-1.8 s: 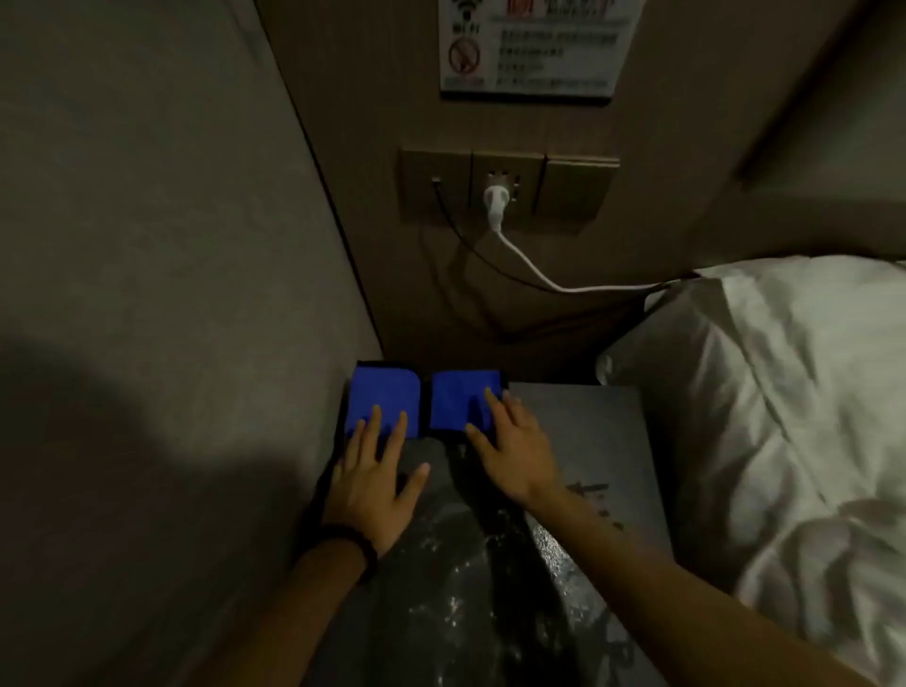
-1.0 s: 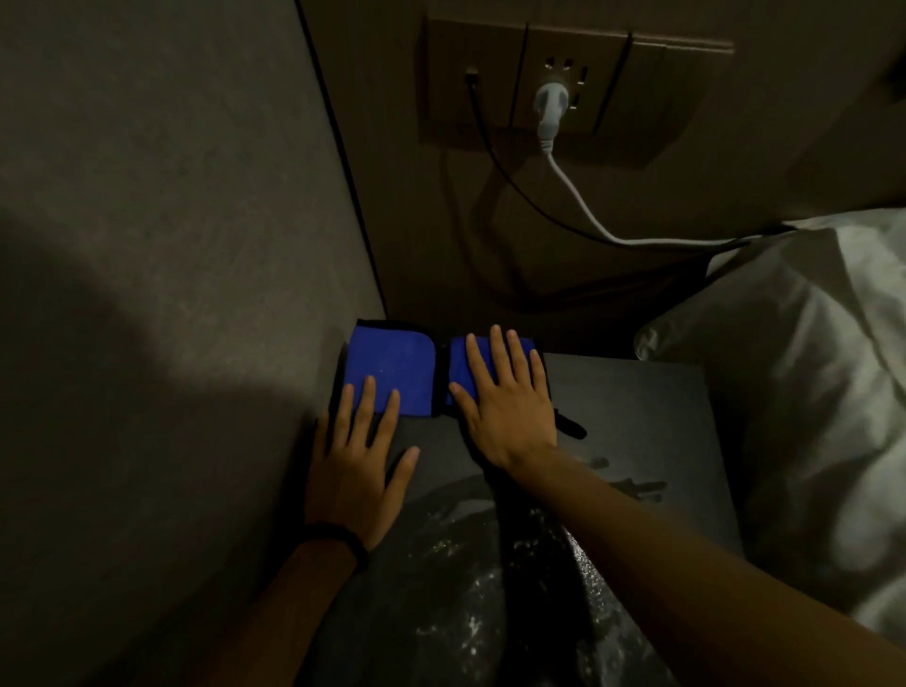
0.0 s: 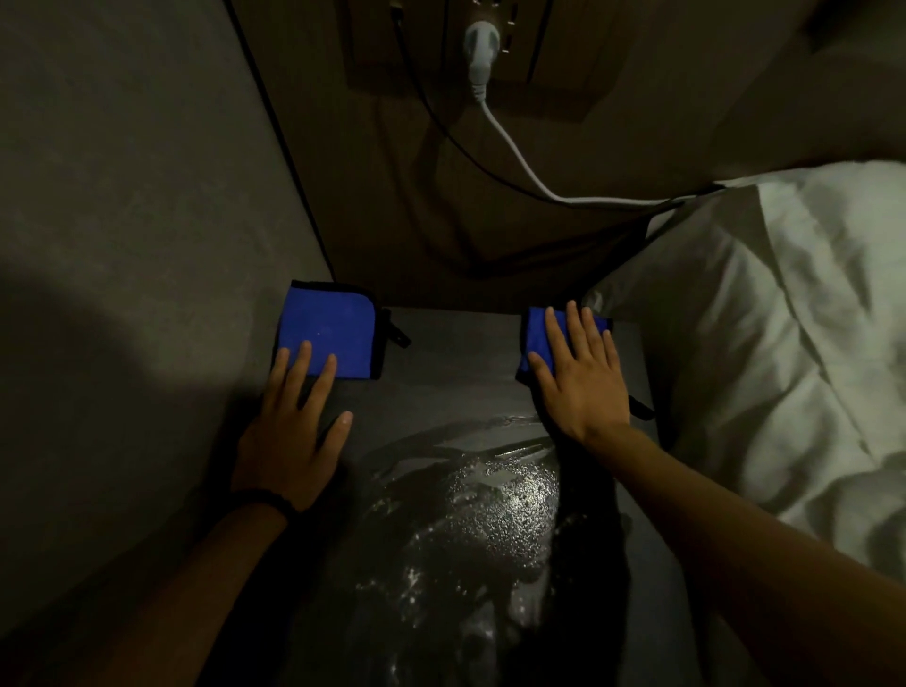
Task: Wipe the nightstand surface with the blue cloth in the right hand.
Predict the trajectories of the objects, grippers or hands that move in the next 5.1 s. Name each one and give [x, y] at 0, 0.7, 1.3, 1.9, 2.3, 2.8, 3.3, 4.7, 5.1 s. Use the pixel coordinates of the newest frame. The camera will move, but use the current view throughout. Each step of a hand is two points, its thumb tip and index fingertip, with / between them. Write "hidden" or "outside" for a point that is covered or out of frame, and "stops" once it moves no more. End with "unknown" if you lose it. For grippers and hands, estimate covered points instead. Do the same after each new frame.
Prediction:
blue cloth with black trim: [566, 347] [608, 374] [568, 404] [522, 406] [443, 412] [389, 426] [373, 441] [463, 468] [562, 453]
blue cloth with black trim: [330, 331] [330, 331] [330, 331] [330, 331] [330, 331] [317, 328] [347, 317] [343, 324] [343, 324]
left hand: [345, 409]/[329, 355] [292, 416]/[258, 388] [311, 420]/[292, 371] [314, 421]/[288, 369] [307, 421]/[279, 371] [293, 385]/[294, 351] [327, 357]/[311, 327] [309, 413]/[308, 370] [317, 414]/[309, 385]
right hand: [537, 351]/[556, 310] [576, 378]/[604, 338] [531, 406]/[559, 362] [485, 409]/[509, 361] [402, 413]/[427, 361] [347, 429]/[375, 376] [327, 448]/[354, 394] [432, 493]/[422, 434] [536, 467]/[531, 408]

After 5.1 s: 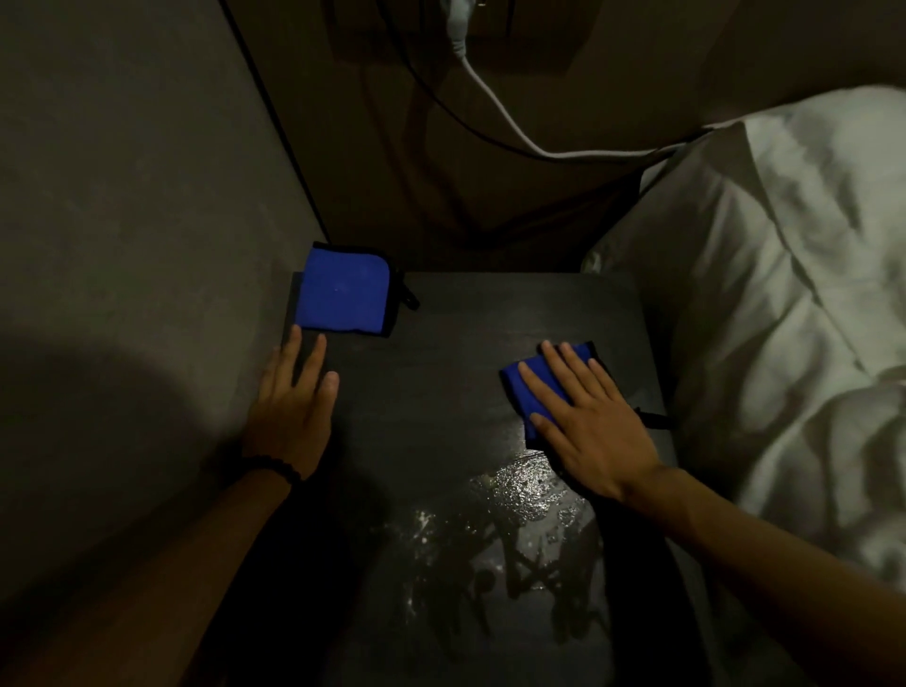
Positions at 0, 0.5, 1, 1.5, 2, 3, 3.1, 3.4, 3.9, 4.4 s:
blue cloth with black trim: [561, 397] [608, 399] [629, 431] [613, 440] [596, 467] [406, 479] [405, 479] [358, 466] [329, 474] [335, 484]
left hand: [324, 373]/[316, 351] [330, 374]/[316, 339] [333, 374]/[315, 334] [333, 375]/[318, 337] [329, 378]/[316, 344] [315, 372]/[315, 338] [313, 371]/[315, 338] [308, 374]/[318, 341] [308, 379]/[320, 340] [310, 394]/[315, 350]
right hand: [537, 411]/[530, 357] [577, 404]/[589, 354] [582, 433]/[619, 395] [585, 429]/[567, 384] [572, 437]/[604, 399] [375, 496]/[398, 437] [370, 489]/[397, 431] [320, 481]/[339, 424] [300, 501]/[325, 425] [285, 473]/[342, 428]

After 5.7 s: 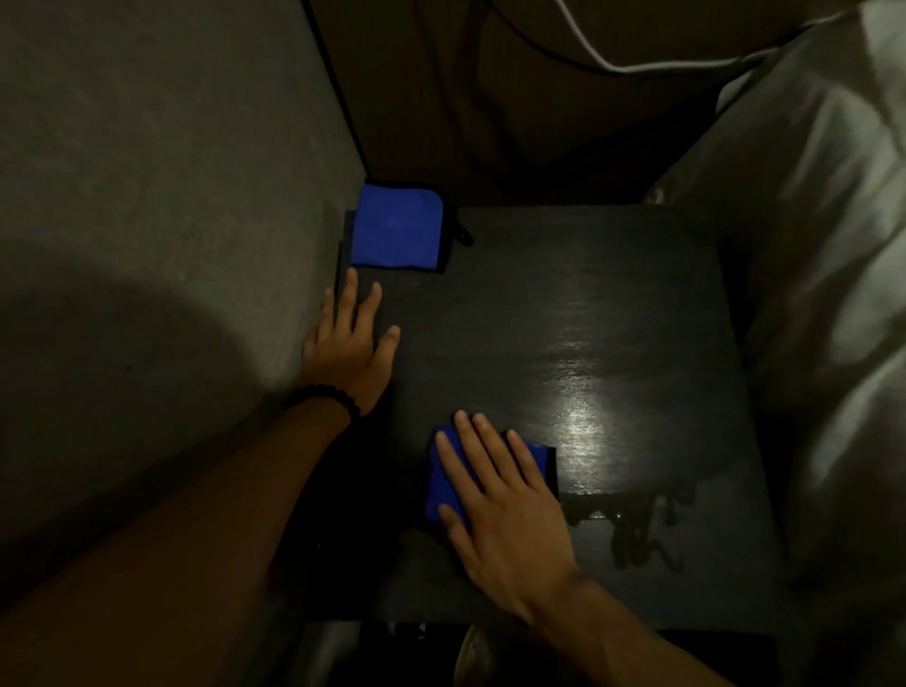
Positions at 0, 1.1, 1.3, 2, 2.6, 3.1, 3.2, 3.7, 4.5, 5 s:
blue cloth with black trim: [490, 479] [694, 488] [691, 487] [704, 499] [710, 526] [686, 527] [659, 531] [516, 529] [393, 517] [385, 519]
right hand: [446, 504]/[450, 433] [658, 497]/[678, 434] [657, 503]/[661, 434] [668, 503]/[663, 441] [672, 514]/[700, 463] [642, 518]/[685, 475] [617, 520]/[659, 477] [473, 514]/[509, 458] [332, 536]/[361, 460] [325, 516]/[392, 467]

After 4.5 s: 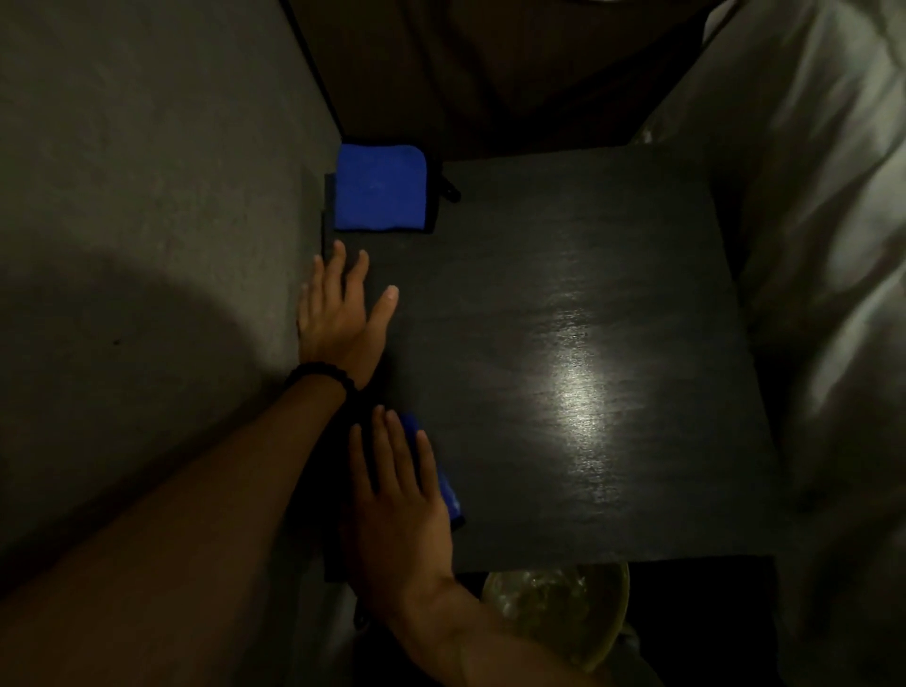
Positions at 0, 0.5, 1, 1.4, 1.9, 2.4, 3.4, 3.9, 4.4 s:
blue cloth with black trim: [405, 479] [396, 481] [384, 515] [384, 519] [405, 515] [588, 502] [733, 386] [691, 240] [670, 171]
right hand: [346, 501]/[368, 427] [337, 483]/[399, 431] [323, 557]/[331, 481] [292, 556]/[331, 481] [339, 544]/[346, 479] [528, 537]/[523, 465] [671, 405]/[662, 344] [643, 266]/[636, 213] [620, 197]/[615, 145]

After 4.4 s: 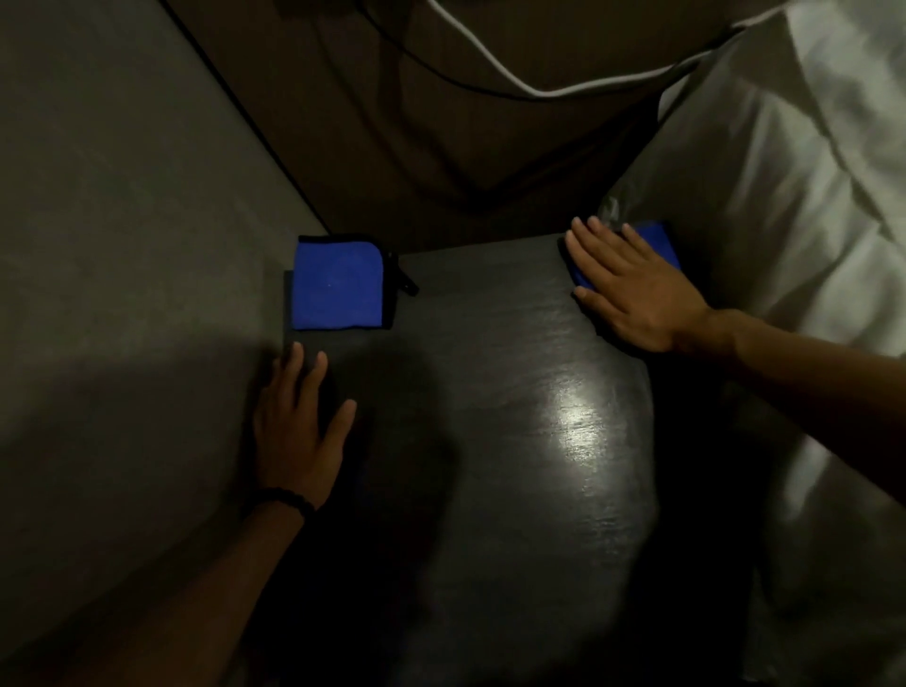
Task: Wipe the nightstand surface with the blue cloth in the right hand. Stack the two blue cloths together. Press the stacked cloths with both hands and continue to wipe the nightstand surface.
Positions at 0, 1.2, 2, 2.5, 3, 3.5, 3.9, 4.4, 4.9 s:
blue cloth with black trim: [626, 263] [438, 276] [382, 292] [353, 295] [316, 298] stops
blue cloth with black trim: [340, 283] [327, 257] [329, 208] [368, 225] [401, 266] [446, 307] [447, 291] [437, 279] [444, 280]
left hand: [351, 400]/[321, 355] [313, 252]/[299, 264] [327, 205]/[319, 200] [366, 223]/[357, 210] [406, 268]/[395, 256] [355, 299]/[316, 276] [352, 283]/[317, 250] [367, 334]/[338, 295] [354, 315]/[323, 289]
right hand: [578, 287]/[572, 233] [405, 290]/[422, 237] [333, 311]/[346, 261] unknown

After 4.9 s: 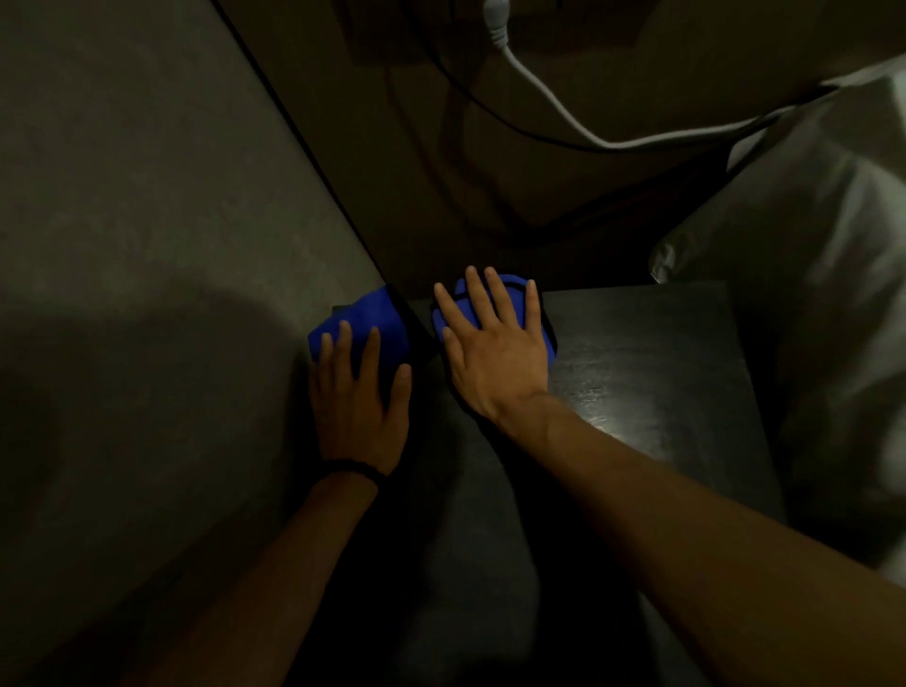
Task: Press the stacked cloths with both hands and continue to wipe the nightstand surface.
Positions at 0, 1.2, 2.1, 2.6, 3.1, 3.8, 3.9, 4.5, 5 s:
blue cloth with black trim: [494, 326] [604, 321] [696, 336] [686, 360] [588, 385] [466, 412] [453, 418] [426, 437] [418, 467]
left hand: [403, 362]/[371, 328] [432, 376]/[377, 331] [431, 370]/[375, 330] [419, 369]/[373, 333] [404, 376]/[366, 333] [331, 399]/[324, 396] [319, 404]/[338, 421] [323, 398]/[343, 413] [319, 399]/[347, 427]
right hand: [447, 328]/[446, 278] [558, 318]/[560, 269] [650, 331]/[664, 283] [634, 352]/[658, 303] [535, 379]/[556, 327] [415, 419]/[428, 362] [400, 426]/[412, 369] [371, 447]/[384, 388] [361, 501]/[360, 441]

